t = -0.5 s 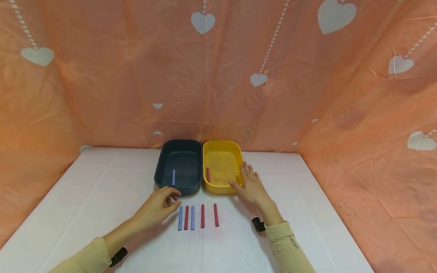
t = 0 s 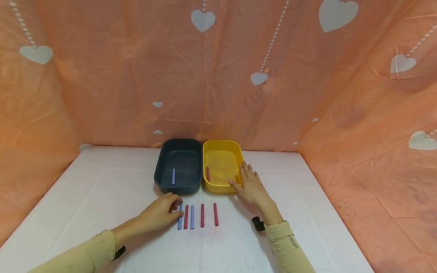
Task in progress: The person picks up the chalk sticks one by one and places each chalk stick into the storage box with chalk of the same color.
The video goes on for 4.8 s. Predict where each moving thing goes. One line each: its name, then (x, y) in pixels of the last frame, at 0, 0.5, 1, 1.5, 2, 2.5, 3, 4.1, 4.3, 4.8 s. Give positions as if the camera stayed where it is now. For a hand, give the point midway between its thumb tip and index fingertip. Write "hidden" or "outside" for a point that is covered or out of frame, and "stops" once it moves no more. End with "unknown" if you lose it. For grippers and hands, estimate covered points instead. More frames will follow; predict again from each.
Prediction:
blue chalk stick: (180, 217) (181, 218) (182, 218) (182, 218) (182, 215) (185, 188) (186, 170) (195, 176) stops
left hand: (180, 210) (181, 212) (182, 211) (183, 211) (182, 206) (183, 180) (183, 162) (193, 171) stops

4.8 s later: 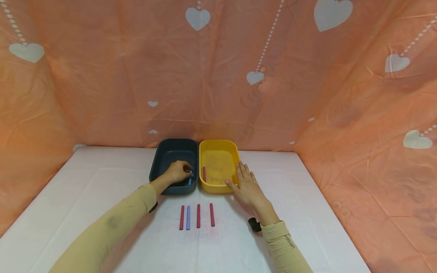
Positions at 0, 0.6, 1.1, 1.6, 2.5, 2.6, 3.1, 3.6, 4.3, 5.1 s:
left hand: (190, 173) (189, 172) (187, 163) (186, 163) (183, 189) (182, 193) (182, 210) stops

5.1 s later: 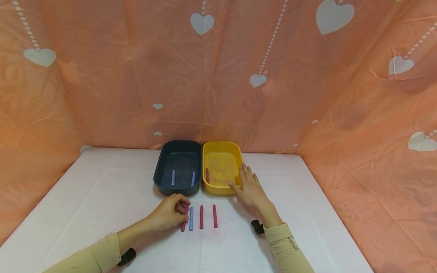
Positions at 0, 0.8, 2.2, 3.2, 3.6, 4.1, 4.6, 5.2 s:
red chalk stick: (185, 218) (187, 209) (222, 169) (228, 174) stops
left hand: (186, 213) (188, 201) (220, 162) (227, 167) (226, 169) (226, 171) (228, 167) (230, 162)

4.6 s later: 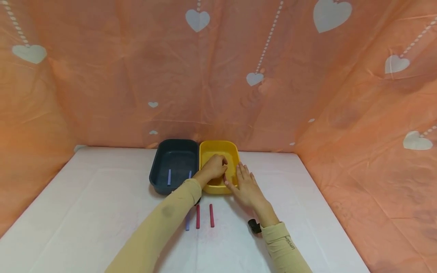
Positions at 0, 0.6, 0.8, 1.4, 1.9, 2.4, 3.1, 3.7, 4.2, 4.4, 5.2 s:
blue chalk stick: (188, 221) (188, 221) (188, 221) (188, 221) (188, 221) (188, 221) (188, 218) (190, 218) (192, 219) (191, 219) (191, 196)
left hand: (224, 166) (227, 162) (223, 162) (208, 174) (199, 191) (190, 207) (188, 217) (191, 214) (194, 214) (194, 214) (191, 189)

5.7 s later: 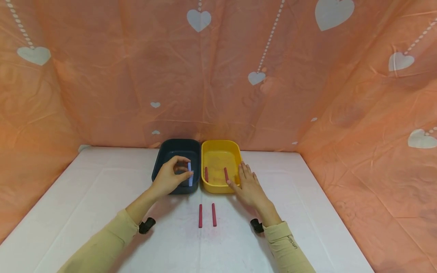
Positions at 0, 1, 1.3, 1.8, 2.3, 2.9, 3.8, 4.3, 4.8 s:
left hand: (188, 168) (184, 166) (185, 170) (185, 173) (185, 173) (186, 166) (194, 170) (200, 185) (201, 200)

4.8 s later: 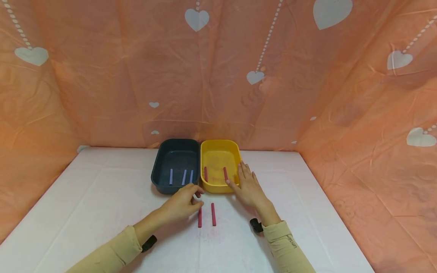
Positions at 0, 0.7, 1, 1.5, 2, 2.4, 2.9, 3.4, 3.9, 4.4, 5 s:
red chalk stick: (200, 216) (200, 216) (200, 216) (200, 216) (202, 216) (203, 214) (208, 196) (215, 178) (218, 171) (219, 174) (220, 175)
left hand: (201, 200) (200, 211) (200, 212) (201, 212) (204, 211) (205, 207) (210, 189) (213, 171) (216, 164) (218, 167) (219, 166)

